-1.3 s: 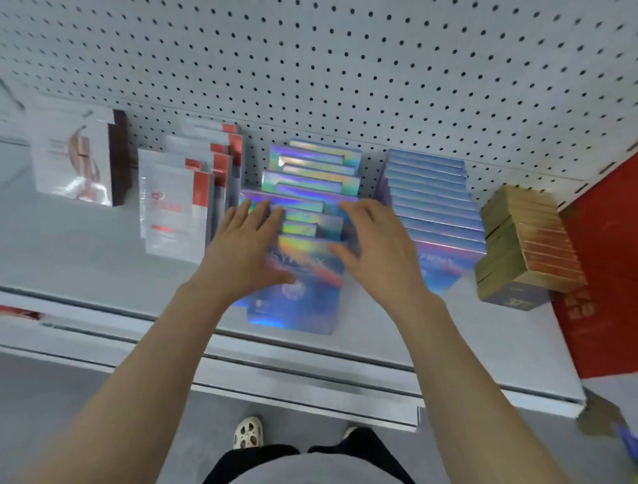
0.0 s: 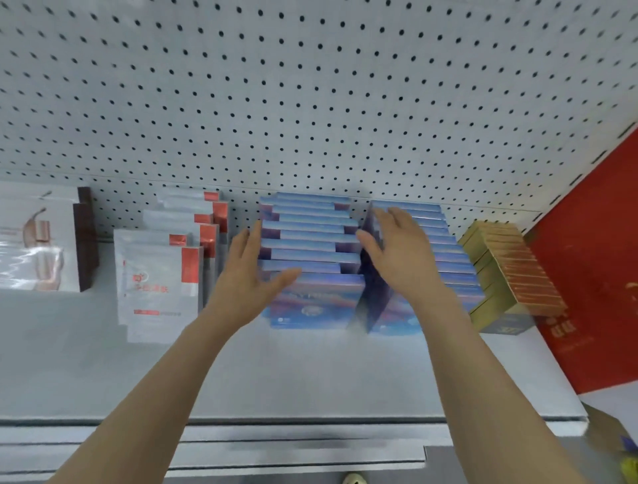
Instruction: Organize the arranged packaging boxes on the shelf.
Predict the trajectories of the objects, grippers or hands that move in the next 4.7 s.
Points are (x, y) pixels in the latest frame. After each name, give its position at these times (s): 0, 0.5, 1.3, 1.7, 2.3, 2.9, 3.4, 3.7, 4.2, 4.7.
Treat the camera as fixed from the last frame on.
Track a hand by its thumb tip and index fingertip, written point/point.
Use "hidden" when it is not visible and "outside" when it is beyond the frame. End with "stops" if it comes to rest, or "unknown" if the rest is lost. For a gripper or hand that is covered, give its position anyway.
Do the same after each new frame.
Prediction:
row of iridescent blue boxes: (312, 263) (306, 265) (320, 265) (327, 266) (324, 267) (323, 267) (322, 263) (320, 259) (323, 261) (326, 258)
row of iridescent blue boxes: (419, 269) (408, 269) (403, 268) (407, 270) (403, 270) (399, 269) (405, 266) (402, 261) (405, 264) (410, 260)
left hand: (297, 268)/(261, 217) (289, 214)/(264, 197) (298, 243)/(281, 234) (314, 246)/(293, 223) (313, 246)/(290, 220) (310, 244)/(290, 219) (335, 319)/(351, 258) (334, 305)/(347, 249) (344, 306)/(353, 249) (242, 281)/(222, 244)
right hand: (361, 232)/(375, 208) (399, 218)/(424, 206) (419, 246)/(442, 235) (424, 243)/(443, 230) (422, 241)/(448, 238) (417, 241)/(435, 235) (393, 314)/(398, 254) (390, 308)/(396, 253) (380, 307)/(398, 252) (336, 235)/(347, 202)

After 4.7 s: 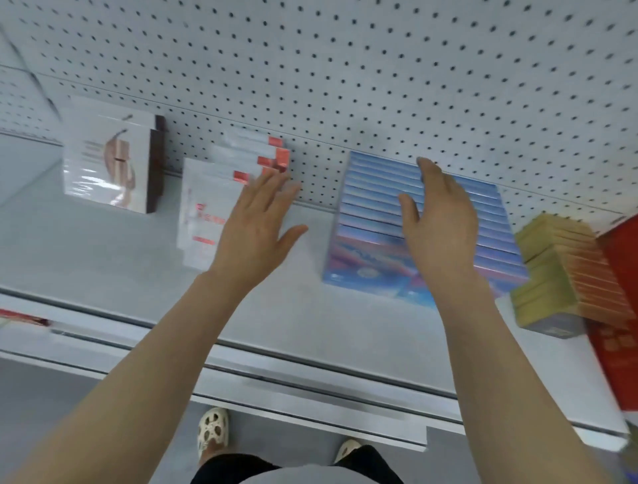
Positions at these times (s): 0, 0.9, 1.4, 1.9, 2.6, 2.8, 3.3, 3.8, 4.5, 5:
row of white and red boxes: (227, 198) (241, 177) (242, 180) (234, 176) (235, 168) (238, 170) (237, 170) (249, 172) stops
pair of white Marubi boxes: (113, 156) (113, 156) (113, 156) (113, 156) (113, 156) (113, 156) (113, 156) (113, 156) (129, 142) (126, 137)
left hand: (302, 222)/(289, 183) (211, 185)/(214, 149) (230, 188)/(221, 138) (223, 186)/(207, 126) (224, 189)/(216, 126) (225, 189)/(220, 131) (219, 187)/(216, 130) (120, 169)/(120, 139) (66, 143)/(55, 105) (67, 125)/(67, 107)
right hand: (405, 192)/(422, 160) (242, 201)/(260, 161) (240, 138)/(276, 132) (232, 132)/(264, 113) (201, 159)/(256, 121) (199, 163)/(258, 124) (211, 171)/(249, 131) (163, 141)/(186, 106) (127, 153)/(146, 119) (109, 130)/(135, 98)

